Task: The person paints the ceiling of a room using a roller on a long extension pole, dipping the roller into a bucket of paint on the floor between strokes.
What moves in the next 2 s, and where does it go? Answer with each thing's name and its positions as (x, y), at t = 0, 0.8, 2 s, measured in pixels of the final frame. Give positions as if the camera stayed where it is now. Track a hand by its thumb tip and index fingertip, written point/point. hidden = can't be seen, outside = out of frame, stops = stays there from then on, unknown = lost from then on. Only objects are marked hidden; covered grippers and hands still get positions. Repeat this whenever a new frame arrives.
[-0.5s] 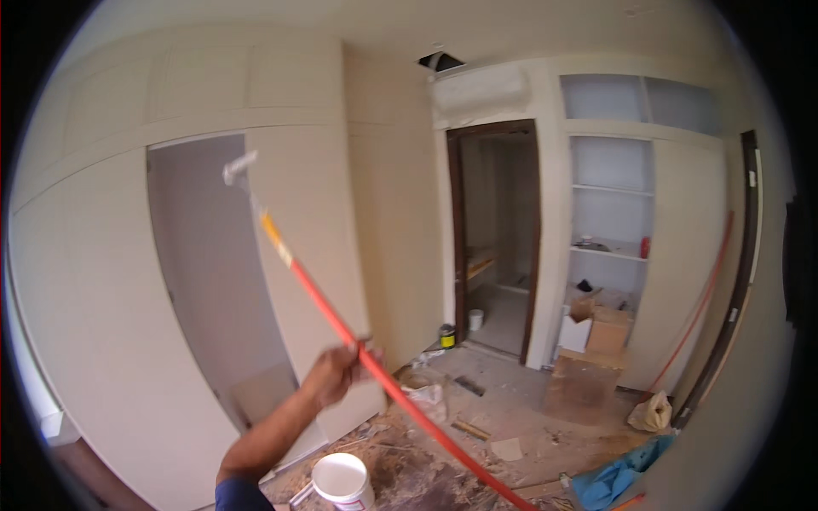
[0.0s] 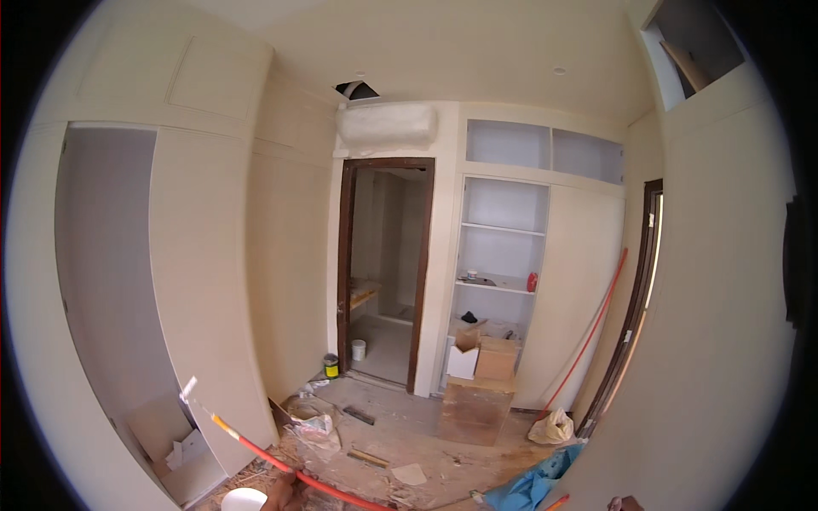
paint roller on red extension pole: (317, 485) outside (261, 417)
left hand: (288, 468)/(299, 471) outside (279, 461)/(275, 458)
right hand: (619, 499)/outside (664, 446)/(658, 451) (266, 308)/(260, 323)

